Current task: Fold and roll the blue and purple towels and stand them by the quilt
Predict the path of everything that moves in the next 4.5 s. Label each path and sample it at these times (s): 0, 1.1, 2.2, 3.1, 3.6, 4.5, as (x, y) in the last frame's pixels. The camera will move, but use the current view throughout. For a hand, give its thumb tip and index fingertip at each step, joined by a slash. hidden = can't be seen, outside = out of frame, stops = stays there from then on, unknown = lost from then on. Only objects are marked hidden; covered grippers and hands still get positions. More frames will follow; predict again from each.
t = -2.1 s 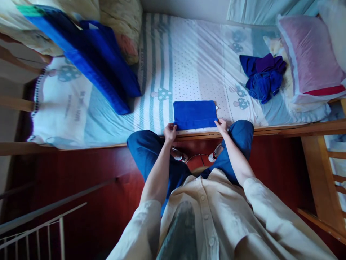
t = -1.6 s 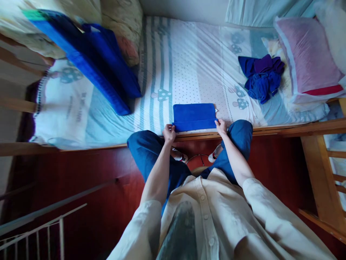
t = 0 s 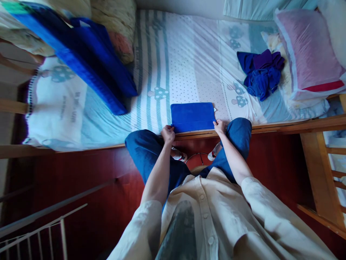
left hand: (172, 127)/(171, 128) (182, 133)/(181, 122) (174, 126)/(175, 120) (173, 125)/(172, 124) stops
right hand: (213, 121)/(213, 123) (207, 129)/(205, 122) (212, 122)/(209, 117) (212, 120)/(213, 121) stops

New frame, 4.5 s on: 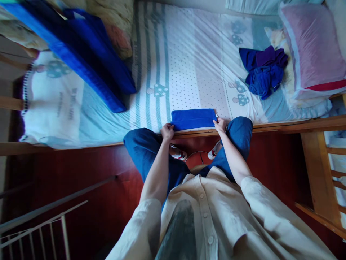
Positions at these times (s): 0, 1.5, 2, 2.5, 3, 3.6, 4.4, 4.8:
left hand: (172, 125)/(172, 124) (175, 128)/(181, 120) (174, 132)/(178, 125) (171, 125)/(171, 120) stops
right hand: (213, 120)/(214, 122) (214, 124)/(208, 117) (216, 126)/(209, 121) (213, 121)/(213, 117) stops

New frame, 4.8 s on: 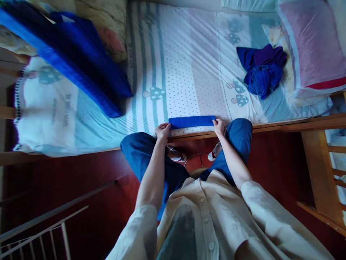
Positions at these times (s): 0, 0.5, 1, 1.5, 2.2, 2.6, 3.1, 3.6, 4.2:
royal blue towel: (192, 121) (192, 121) (192, 122) (193, 118) (182, 118) (156, 94) (108, 72) (103, 70) (102, 67)
left hand: (170, 123)/(169, 124) (169, 122)/(168, 121) (172, 122)/(169, 124) (178, 115)/(174, 111) (185, 126)/(174, 105) (173, 112)/(155, 98) (142, 99)/(127, 93) (136, 96)/(122, 91) (131, 93)/(119, 90)
right hand: (214, 120)/(214, 120) (214, 121)/(214, 121) (213, 124)/(214, 120) (201, 125)/(207, 107) (167, 113)/(178, 110) (125, 84)/(144, 87) (52, 56)/(77, 59) (56, 53)/(77, 52) (80, 64)/(87, 54)

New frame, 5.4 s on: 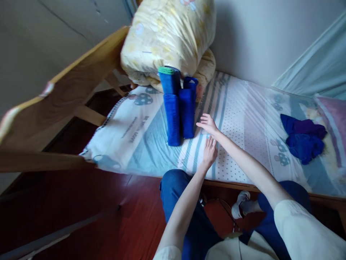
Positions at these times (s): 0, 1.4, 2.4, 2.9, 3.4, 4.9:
lighter blue towel: (304, 147) (303, 146) (268, 193) (268, 196) (273, 213) outside
left hand: (214, 150)/(216, 138) (224, 172)/(229, 158) unknown
right hand: (194, 123)/(200, 113) (296, 149)/(298, 146) (288, 224)/(283, 223) (291, 226)/(281, 215) (319, 245)/(305, 235) outside

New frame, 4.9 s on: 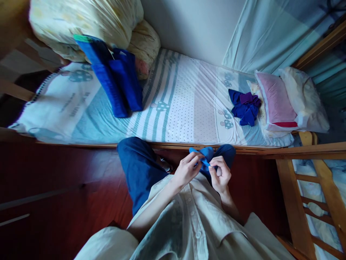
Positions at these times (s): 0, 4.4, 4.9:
lighter blue towel: (205, 157) (179, 153) (196, 117)
right hand: (211, 165)/(209, 167) (270, 149)/(265, 149) (258, 115)/(253, 113)

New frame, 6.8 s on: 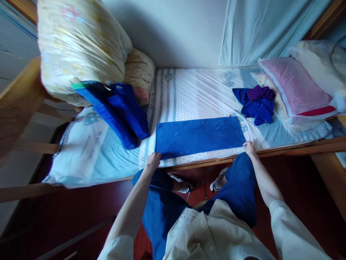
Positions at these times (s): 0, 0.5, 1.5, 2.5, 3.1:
left hand: (157, 158)/(161, 158) (188, 149)/(187, 142) stops
right hand: (246, 147)/(241, 145) (223, 143)/(219, 136) (221, 136)/(219, 131) (202, 137)/(205, 129) (197, 141)/(199, 133)

